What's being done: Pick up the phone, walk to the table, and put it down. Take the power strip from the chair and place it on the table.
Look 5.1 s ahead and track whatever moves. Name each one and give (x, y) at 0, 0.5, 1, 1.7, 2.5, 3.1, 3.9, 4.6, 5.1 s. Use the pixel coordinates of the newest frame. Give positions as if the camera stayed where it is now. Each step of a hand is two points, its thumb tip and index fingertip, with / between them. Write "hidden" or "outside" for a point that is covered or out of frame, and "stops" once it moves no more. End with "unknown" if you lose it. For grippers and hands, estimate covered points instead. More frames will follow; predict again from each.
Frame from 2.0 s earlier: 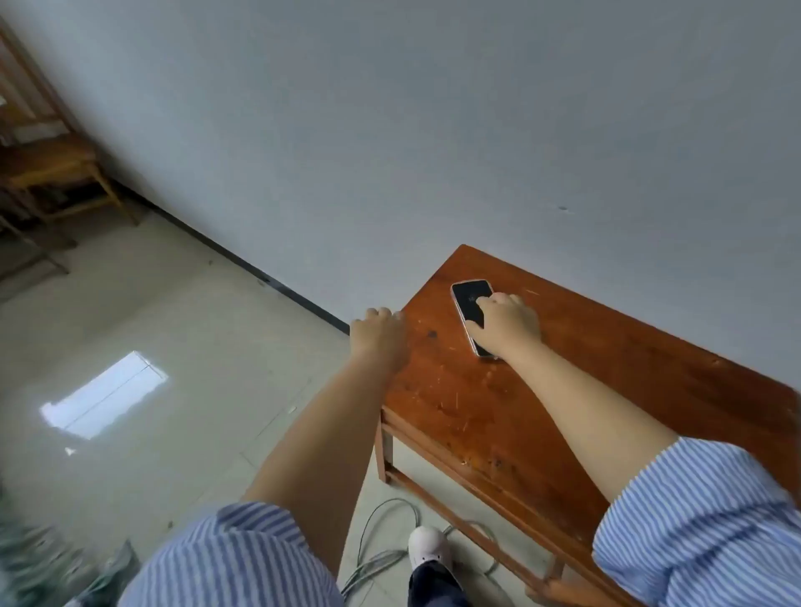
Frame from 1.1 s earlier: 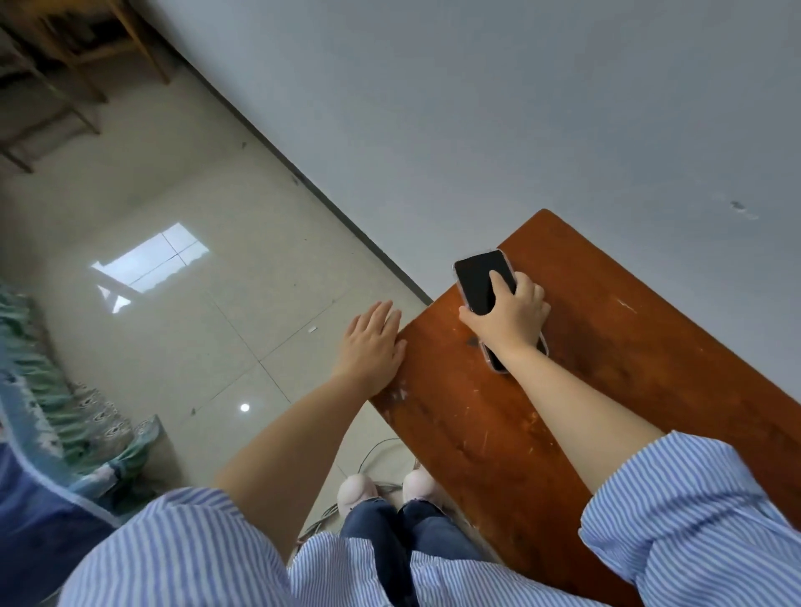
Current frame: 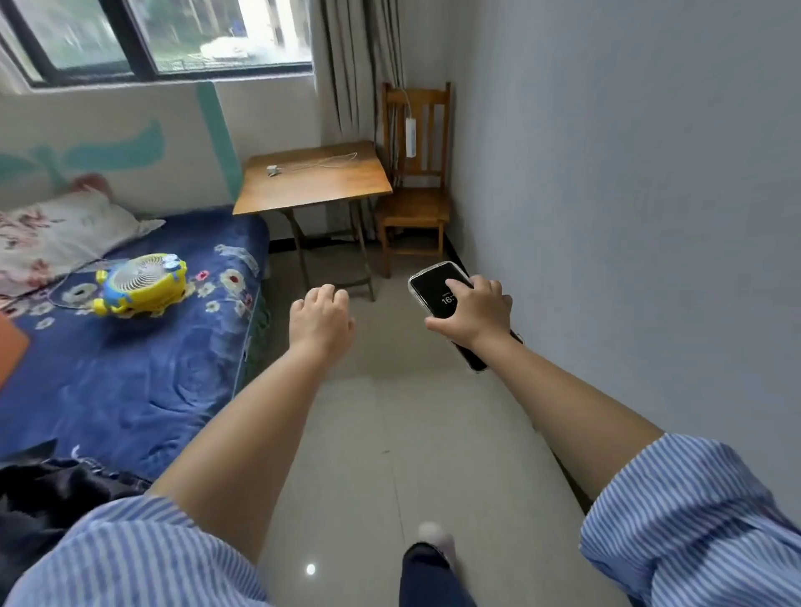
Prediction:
black phone in clear case: (462, 314) (373, 177) (314, 140) (280, 164) (275, 197) (273, 191) stops
left hand: (348, 318)/(340, 302) (289, 185)/(281, 180) (258, 150)/(253, 147) (244, 174)/(241, 176) (257, 212)/(247, 209) (264, 186)/(259, 183) (379, 111)/(377, 106) (407, 100)/(405, 105) (412, 104)/(412, 107)
right hand: (428, 320)/(448, 287) (351, 182)/(363, 166) (297, 143)/(307, 132) (267, 166)/(274, 163) (265, 201)/(269, 194) (289, 181)/(292, 180) (407, 104)/(409, 99) (427, 92)/(426, 89) (428, 104)/(426, 101)

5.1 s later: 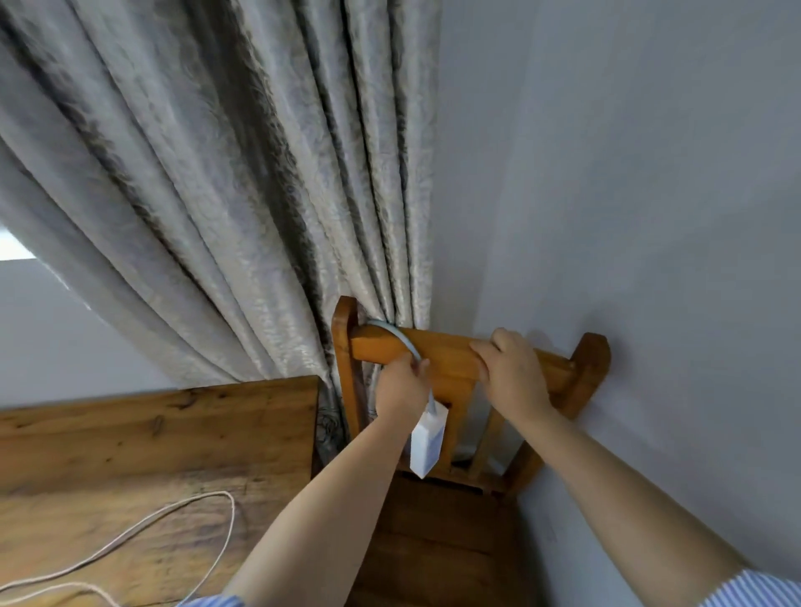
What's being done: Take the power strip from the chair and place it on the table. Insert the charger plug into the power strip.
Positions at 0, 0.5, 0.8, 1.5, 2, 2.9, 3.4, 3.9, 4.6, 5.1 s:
white power strip: (428, 438) (380, 436) (344, 414) outside outside outside (144, 478) (151, 477) (133, 478) (133, 478)
white charger plug: outside outside outside outside outside outside outside outside outside (89, 547)
white charging cable: (144, 523) (144, 523) (144, 523) (144, 523) (144, 523) (144, 523) (144, 523) (144, 523) (149, 519) (219, 517)
left hand: (424, 356)/(424, 376) (369, 315)/(374, 336) (328, 290)/(334, 310) (78, 474)/(71, 512) outside outside (150, 485)/(163, 447) (128, 500)/(137, 458) outside (38, 581)/(36, 552)
right hand: (490, 375)/(482, 361) (475, 364)/(462, 358) (481, 387)/(471, 379) (204, 440)/(194, 450) outside (197, 587)/(209, 589) (266, 449)/(275, 446) (253, 460)/(251, 452) (59, 592)/(53, 587) (158, 549)/(167, 532)

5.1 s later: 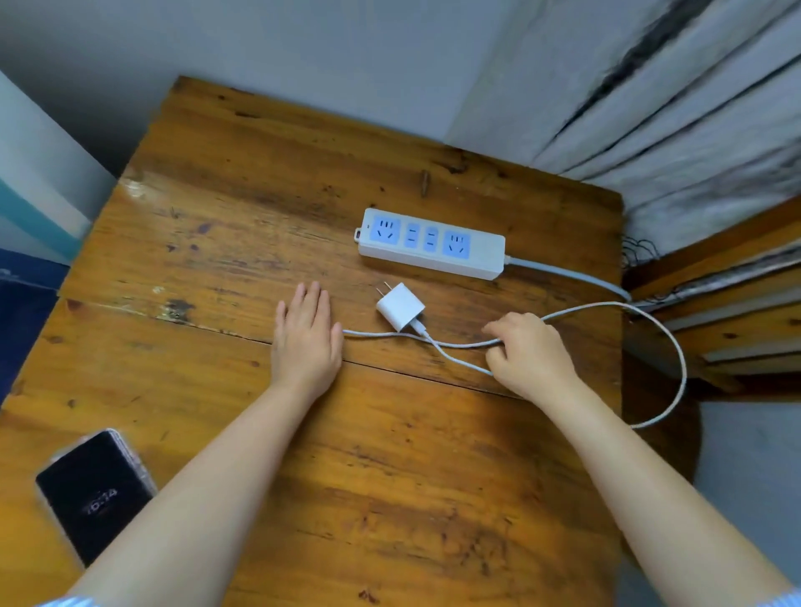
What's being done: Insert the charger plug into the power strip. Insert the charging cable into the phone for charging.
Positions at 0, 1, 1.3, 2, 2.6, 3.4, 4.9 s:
black phone in clear case: (103, 503) (103, 503) (103, 503) (103, 503) (103, 503) (109, 537) (242, 460)
white charger plug: (399, 307) (441, 230) hidden hidden (434, 233) stops
white charging cable: (538, 328) (512, 319) (507, 317) (503, 319) (530, 319) (492, 370) (528, 370)
left hand: (333, 319)/(318, 286) (331, 312)/(310, 277) (331, 311)/(310, 276) (332, 311)/(310, 276) (289, 347)/(289, 314) (111, 571)/(186, 481) (251, 520)/(244, 414)
right hand: (492, 340)/(482, 322) (437, 234)/(430, 215) (430, 230)/(437, 229) (421, 235)/(435, 234) (363, 294)/(360, 291) (281, 478)/(282, 476) (324, 450)/(313, 438)

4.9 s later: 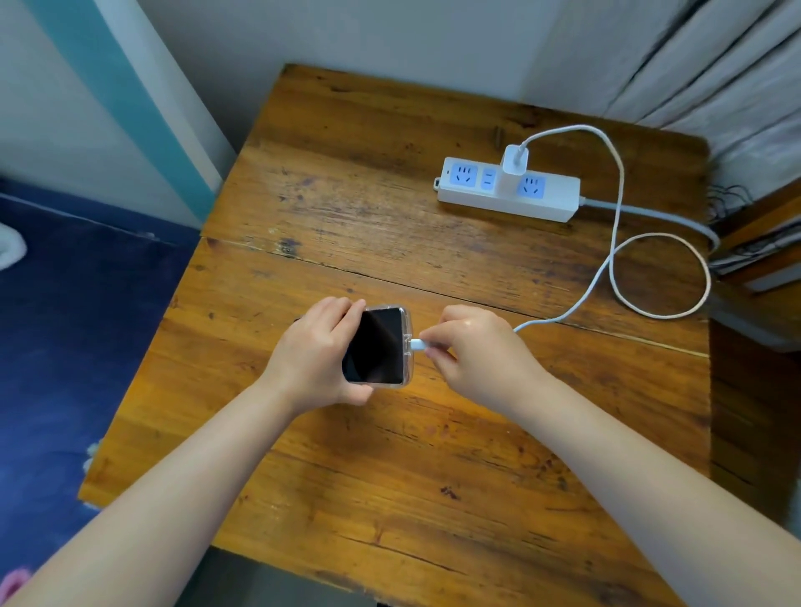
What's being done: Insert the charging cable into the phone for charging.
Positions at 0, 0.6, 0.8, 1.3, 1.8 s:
black phone in clear case: (350, 345) (349, 352) (343, 352) (300, 317) (294, 329)
left hand: (353, 405)/(347, 319) (346, 414)/(346, 326) (342, 415)/(344, 327) (325, 348)/(332, 272) (345, 359)/(332, 283)
right hand: (421, 333)/(409, 328) (412, 347)/(407, 339) (409, 352)/(404, 340) (453, 351)/(434, 331) (457, 385)/(439, 349)

